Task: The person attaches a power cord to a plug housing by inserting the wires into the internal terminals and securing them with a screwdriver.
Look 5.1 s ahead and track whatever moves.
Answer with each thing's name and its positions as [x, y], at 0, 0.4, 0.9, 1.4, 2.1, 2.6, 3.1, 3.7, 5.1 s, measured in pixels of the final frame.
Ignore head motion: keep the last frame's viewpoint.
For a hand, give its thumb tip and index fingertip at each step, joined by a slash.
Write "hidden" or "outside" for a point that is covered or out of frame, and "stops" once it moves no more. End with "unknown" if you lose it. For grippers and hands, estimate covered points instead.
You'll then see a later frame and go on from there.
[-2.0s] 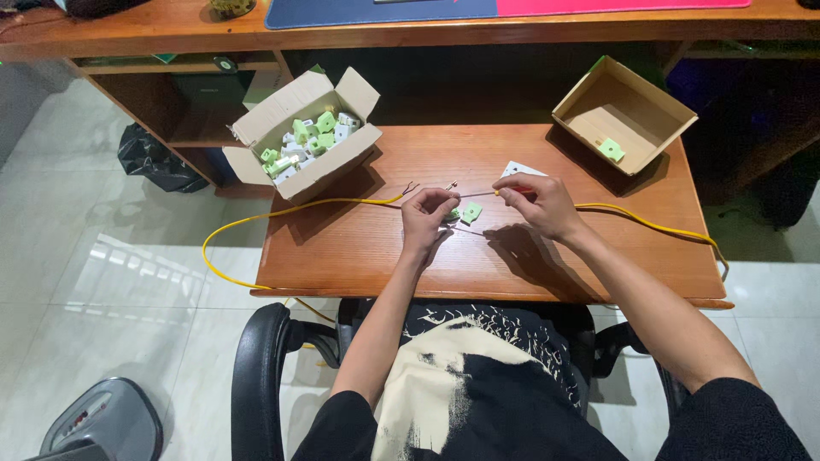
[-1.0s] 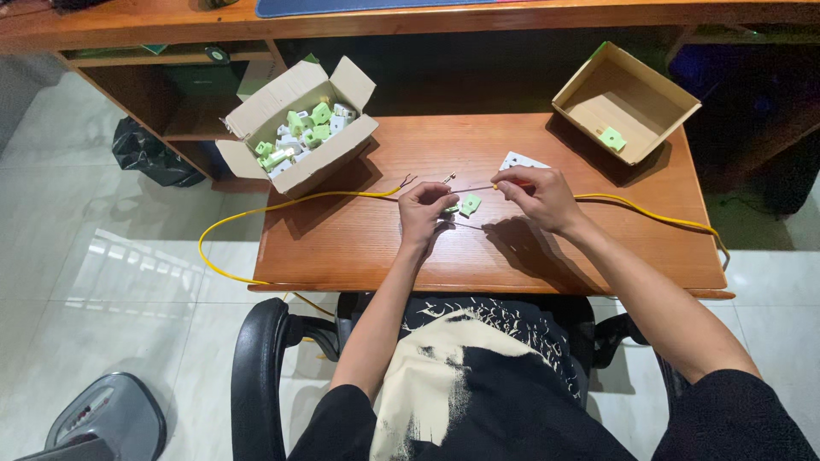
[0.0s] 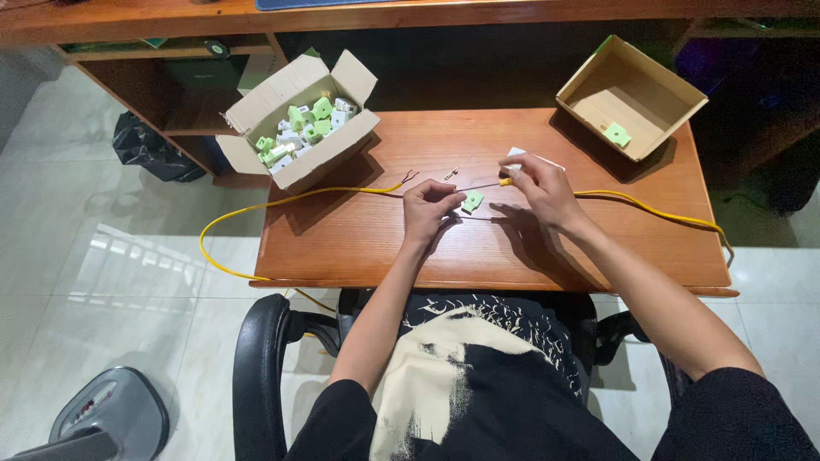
orange-handled screwdriver: [502, 182] [502, 178] [503, 182] [503, 178] [503, 177] [486, 191] [478, 186] stops
small metal plug pin: [459, 192] [459, 192] [458, 192] [459, 192] [458, 191] [463, 193] [470, 200] stops
left hand: [469, 195]/[455, 184] [469, 196]/[456, 185] [467, 195]/[454, 184] [469, 196]/[455, 184] [467, 195]/[453, 184] [473, 199]/[461, 186] [479, 208]/[469, 195] stops
right hand: [510, 170]/[499, 157] [507, 184]/[498, 157] [510, 173]/[499, 164] [510, 179]/[499, 160] [506, 177]/[495, 160] [498, 200]/[491, 189] [476, 207]/[472, 199] [480, 200]/[477, 199] [475, 205]/[467, 202]

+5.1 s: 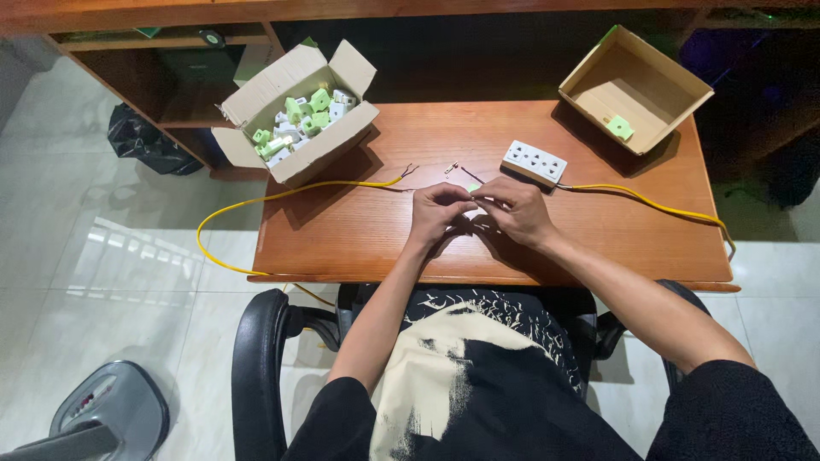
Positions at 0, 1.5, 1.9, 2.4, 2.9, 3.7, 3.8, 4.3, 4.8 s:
yellow power cord: [301, 188] [282, 198] [292, 201] stops
small metal plug pin: [473, 196] [484, 186] [480, 189] [464, 204] stops
left hand: [481, 207]/[472, 193] [430, 195]/[431, 191] [452, 211]/[454, 203] [460, 214]/[458, 194] [462, 213]/[461, 197] [465, 216]/[464, 204] stops
right hand: [475, 199]/[468, 196] [487, 185]/[483, 182] [482, 189]/[478, 187] [469, 205]/[464, 200] [469, 207]/[467, 195] [469, 212]/[469, 203] stops

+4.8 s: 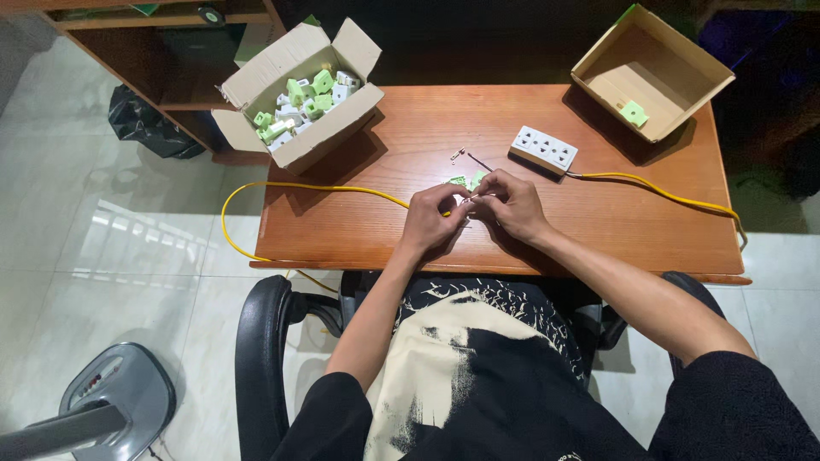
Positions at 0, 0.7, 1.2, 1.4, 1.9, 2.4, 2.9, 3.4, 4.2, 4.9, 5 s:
orange-handled screwdriver: [486, 166] [486, 166] [486, 166] [486, 166] [494, 175] [509, 168] [500, 186] [494, 192] stops
right hand: [475, 199]/[476, 189] [476, 199]/[478, 192] [477, 198]/[478, 191] [477, 200]/[478, 193] [494, 175]/[491, 165] [518, 179]/[522, 171] [506, 185]/[506, 180] [499, 190]/[508, 191] [478, 196]/[498, 185] [482, 198]/[500, 181] [484, 200]/[492, 176]

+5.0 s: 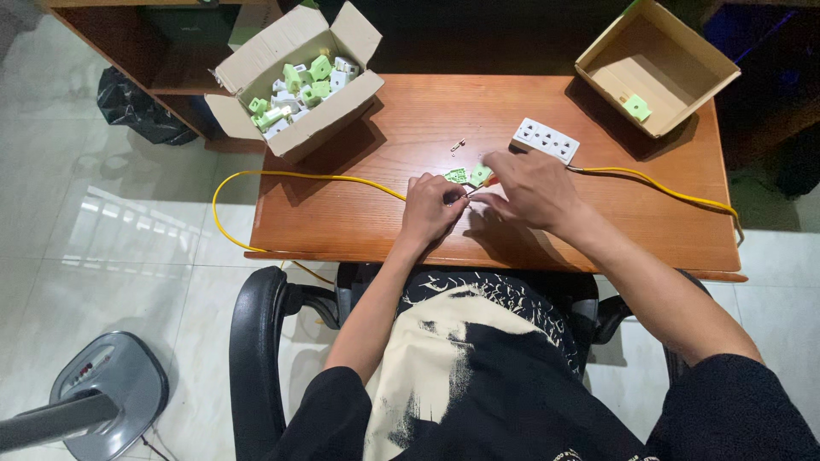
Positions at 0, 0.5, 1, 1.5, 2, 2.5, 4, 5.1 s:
orange-handled screwdriver: [491, 182] [486, 182] [486, 182] [482, 190] [480, 183] [474, 183] hidden [475, 182]
right hand: [485, 192]/[494, 168] [479, 195]/[494, 175] [481, 191]/[489, 171] [480, 196]/[484, 184] [473, 188]/[492, 180] [470, 189]/[482, 178] [459, 195]/[478, 188] [464, 189]/[476, 179]

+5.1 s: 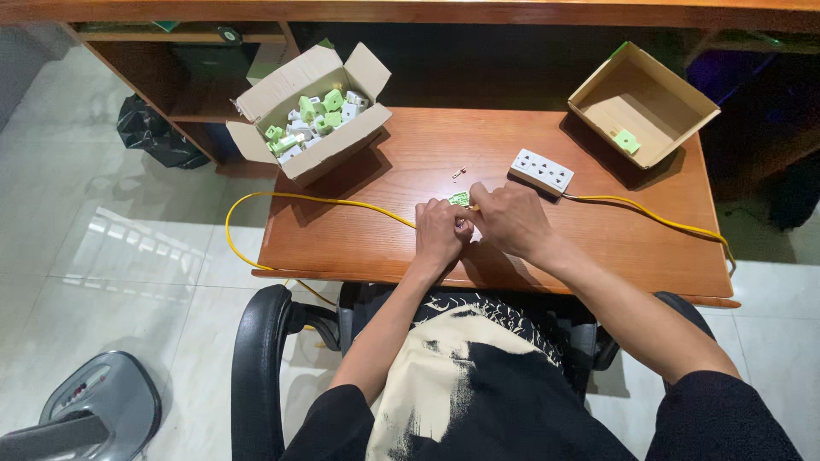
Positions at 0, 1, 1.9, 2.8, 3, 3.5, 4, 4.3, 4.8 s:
orange-handled screwdriver: [475, 207] [479, 206] [470, 175] [514, 182] [526, 198] [504, 209] [499, 217] [500, 217] [493, 228]
small metal plug pin: hidden hidden [449, 218] [454, 203] [459, 204] hidden hidden hidden hidden
small metal plug pin: [459, 173] [459, 173] [459, 172] [493, 211] [501, 221] [478, 224] stops
left hand: [468, 226]/[465, 226] [468, 222]/[463, 222] [445, 238]/[441, 228] [448, 205]/[454, 202] [455, 204]/[456, 203] [463, 214]/[461, 213] [465, 216]/[463, 214] [463, 218]/[462, 215] [457, 221]/[467, 212]
right hand: [465, 213]/[477, 204] [471, 212]/[486, 201] [473, 177]/[469, 170] [494, 205]/[494, 197] [499, 217]/[500, 207] [481, 224]/[480, 218] [483, 230]/[480, 224] stops

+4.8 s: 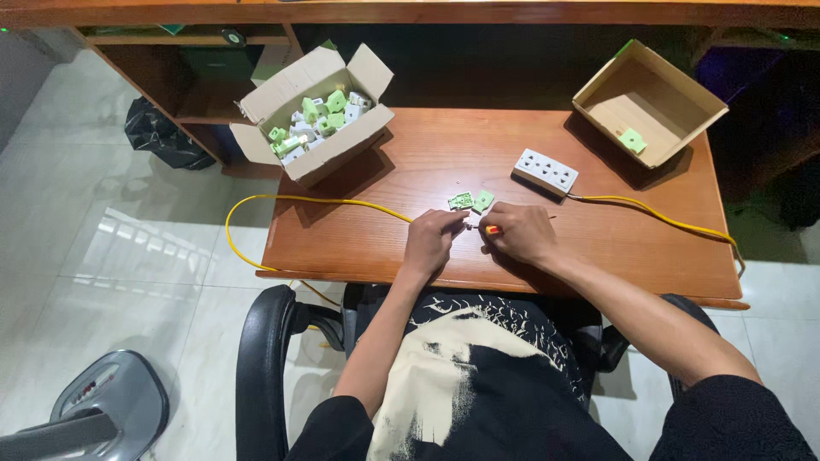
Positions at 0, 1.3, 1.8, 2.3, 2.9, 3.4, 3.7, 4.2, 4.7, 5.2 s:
orange-handled screwdriver: [496, 229] [495, 227] [494, 226] [491, 227] [485, 191] [479, 197] [478, 194] [473, 203] hidden hidden
right hand: [488, 233]/[486, 230] [479, 234]/[476, 225] [477, 235]/[476, 222] [477, 228]/[475, 219] [475, 200]/[475, 189] [470, 205]/[474, 197] [471, 203]/[475, 195] [467, 208]/[471, 201] [460, 207]/[479, 196] [455, 209]/[475, 194]

